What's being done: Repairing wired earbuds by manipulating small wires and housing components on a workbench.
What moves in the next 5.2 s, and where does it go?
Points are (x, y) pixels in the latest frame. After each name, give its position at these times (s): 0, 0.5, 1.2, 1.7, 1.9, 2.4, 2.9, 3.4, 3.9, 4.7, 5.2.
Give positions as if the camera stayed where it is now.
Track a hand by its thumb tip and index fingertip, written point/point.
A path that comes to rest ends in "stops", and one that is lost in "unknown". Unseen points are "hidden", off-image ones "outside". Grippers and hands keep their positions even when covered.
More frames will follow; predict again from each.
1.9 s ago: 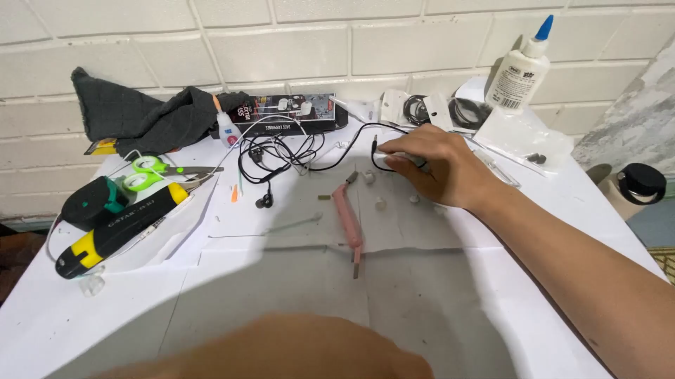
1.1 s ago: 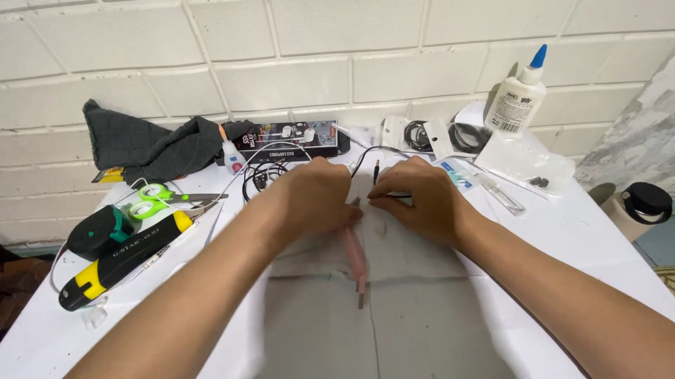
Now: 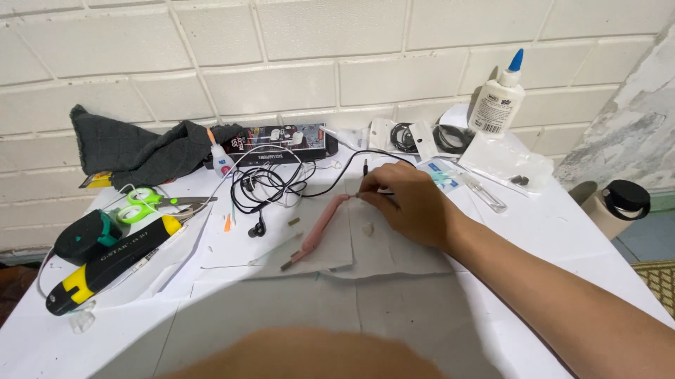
right hand: (368, 193)/(366, 197) (377, 174)/(379, 183) (374, 203)/(368, 196) (376, 194)/(360, 185) (378, 196)/(362, 179) (378, 198)/(367, 193) (374, 199)/(361, 198) (373, 197)/(362, 189) (369, 195)/(364, 187) (369, 196)/(358, 179) (370, 194)/(357, 185)

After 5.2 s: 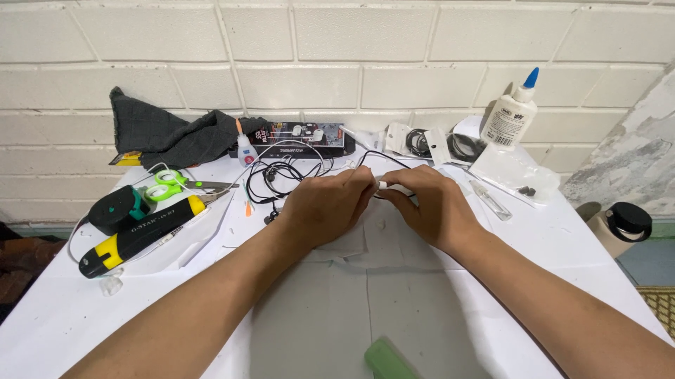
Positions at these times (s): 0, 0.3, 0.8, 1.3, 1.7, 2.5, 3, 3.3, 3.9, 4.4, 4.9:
right hand: (389, 192)/(378, 183) (389, 191)/(375, 181) (393, 186)/(385, 181) (392, 186)/(384, 181) (387, 192)/(381, 188) (383, 194)/(382, 193) (381, 195)/(382, 193) (380, 198)/(382, 193) (379, 198)/(374, 192) (382, 200)/(376, 196) (385, 193)/(375, 186)

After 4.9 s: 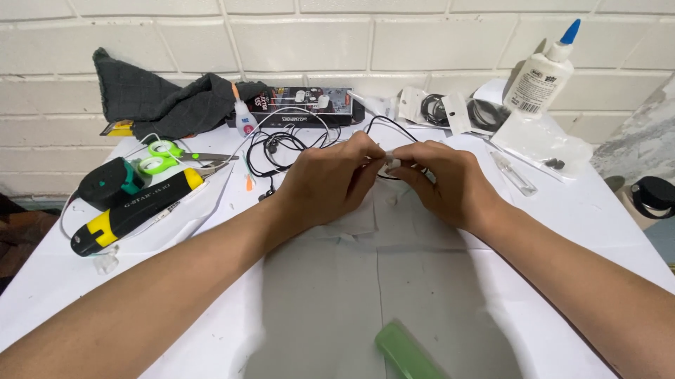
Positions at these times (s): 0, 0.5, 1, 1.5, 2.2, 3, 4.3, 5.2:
left hand: (379, 162)/(375, 159) (378, 163)/(377, 160) (379, 163)/(379, 161) (381, 162)/(378, 159) (379, 166)/(373, 166) (380, 168)/(367, 177) stops
right hand: (397, 163)/(385, 156) (399, 161)/(387, 159) (394, 167)/(385, 167) (394, 170)/(383, 165) (396, 164)/(386, 162) (396, 162)/(397, 166) (400, 162)/(401, 167) (395, 166)/(400, 172)

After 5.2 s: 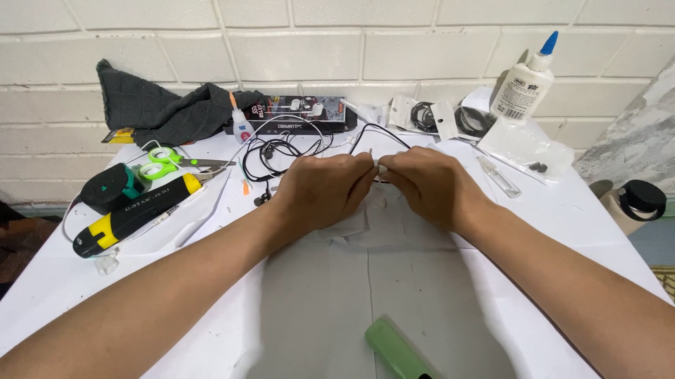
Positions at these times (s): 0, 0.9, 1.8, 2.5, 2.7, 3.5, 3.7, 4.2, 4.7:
small white earbud housing: (382, 168) (382, 170) (387, 164) (385, 165) (393, 154) (386, 162) stops
right hand: (386, 171)/(392, 177) (389, 169)/(376, 167) (394, 163)/(380, 161) (394, 165)/(382, 166) (395, 156)/(387, 157) (389, 160)/(379, 167) (389, 160)/(378, 169) (390, 161)/(380, 171) (389, 167)/(382, 173)

